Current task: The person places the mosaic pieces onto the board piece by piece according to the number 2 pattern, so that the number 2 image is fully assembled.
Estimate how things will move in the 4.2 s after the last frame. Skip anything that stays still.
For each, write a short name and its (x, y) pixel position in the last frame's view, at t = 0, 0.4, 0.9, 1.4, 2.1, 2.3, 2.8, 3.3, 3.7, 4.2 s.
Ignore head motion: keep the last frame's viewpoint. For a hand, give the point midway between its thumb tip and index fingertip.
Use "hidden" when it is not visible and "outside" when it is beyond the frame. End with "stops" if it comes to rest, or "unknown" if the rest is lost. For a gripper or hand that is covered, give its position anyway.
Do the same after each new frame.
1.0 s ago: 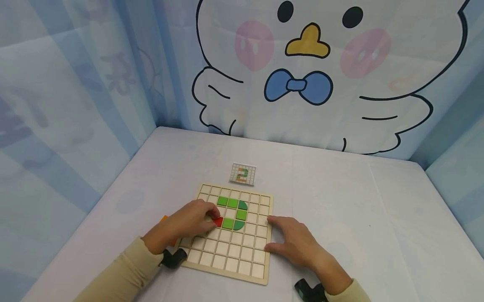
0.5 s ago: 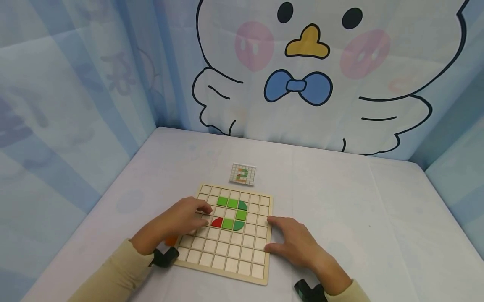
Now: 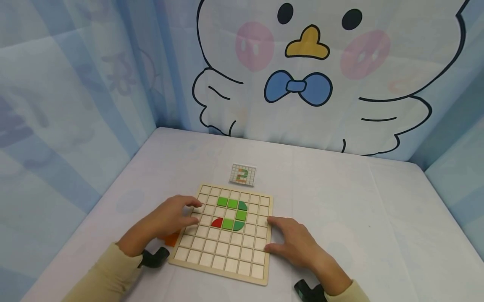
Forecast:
orange square tile: hidden (177, 228) (177, 228) (177, 228) (179, 225) (178, 225) (178, 223) (185, 221) (196, 226) (209, 231)
left hand: (203, 212) (193, 211) (182, 214) (178, 221) (182, 223) (181, 224) (180, 222) (187, 222) (198, 225) (212, 230)

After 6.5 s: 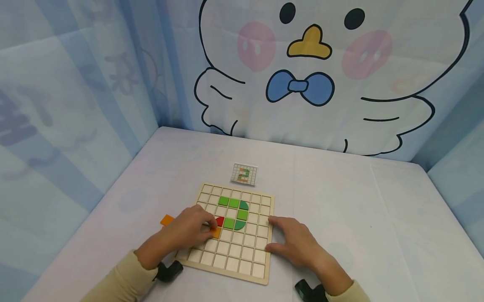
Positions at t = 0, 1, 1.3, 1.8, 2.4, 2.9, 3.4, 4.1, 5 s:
orange square tile: (166, 220) (166, 220) (166, 220) (166, 220) (166, 220) (167, 221) (167, 219) (175, 217) (190, 224)
left hand: (216, 232) (192, 223) (184, 221) (176, 219) (172, 221) (169, 219) (169, 220) (176, 218) (190, 224)

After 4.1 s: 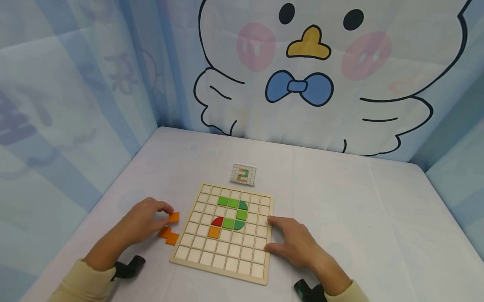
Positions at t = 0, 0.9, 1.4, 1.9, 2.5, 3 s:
orange square tile: (174, 217) (189, 224) (196, 230) (202, 236) (202, 240) (207, 243)
left hand: (175, 218) (189, 224) (196, 230) (202, 235) (204, 239) (207, 241)

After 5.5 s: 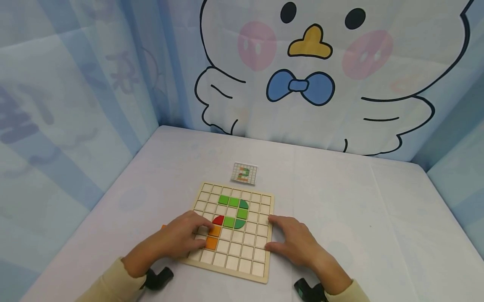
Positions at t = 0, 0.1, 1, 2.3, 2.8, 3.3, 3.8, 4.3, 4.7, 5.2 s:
orange square tile: hidden hidden hidden (166, 231) (166, 231) (164, 230) (165, 231) (166, 225) (179, 222) (200, 223)
left hand: (213, 235) (213, 235) (206, 223) (170, 226) (168, 229) (167, 228) (167, 231) (168, 226) (181, 222) (200, 222)

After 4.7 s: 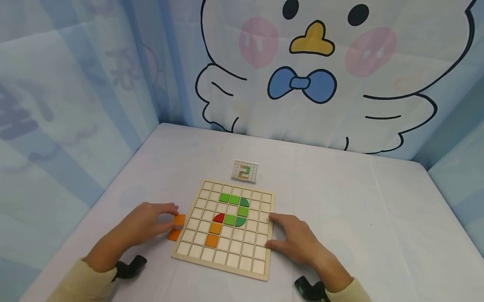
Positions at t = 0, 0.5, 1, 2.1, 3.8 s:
orange square tile: (179, 220) (200, 221) (215, 225) (225, 240) (224, 243)
left hand: (181, 220) (201, 220) (214, 223) (226, 237) (225, 241)

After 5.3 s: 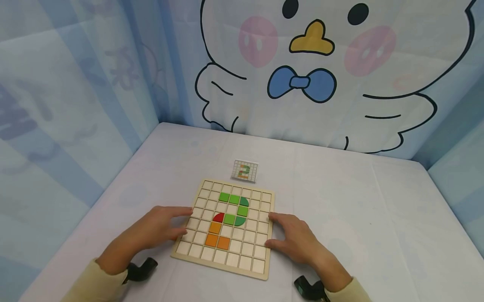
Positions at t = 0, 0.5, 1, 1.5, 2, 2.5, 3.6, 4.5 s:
orange square tile: hidden (175, 234) (175, 234) (174, 233) (172, 227) (182, 223) (224, 233) (235, 240)
left hand: (193, 221) (182, 226) (178, 230) (177, 232) (174, 227) (185, 223) (224, 232) (236, 237)

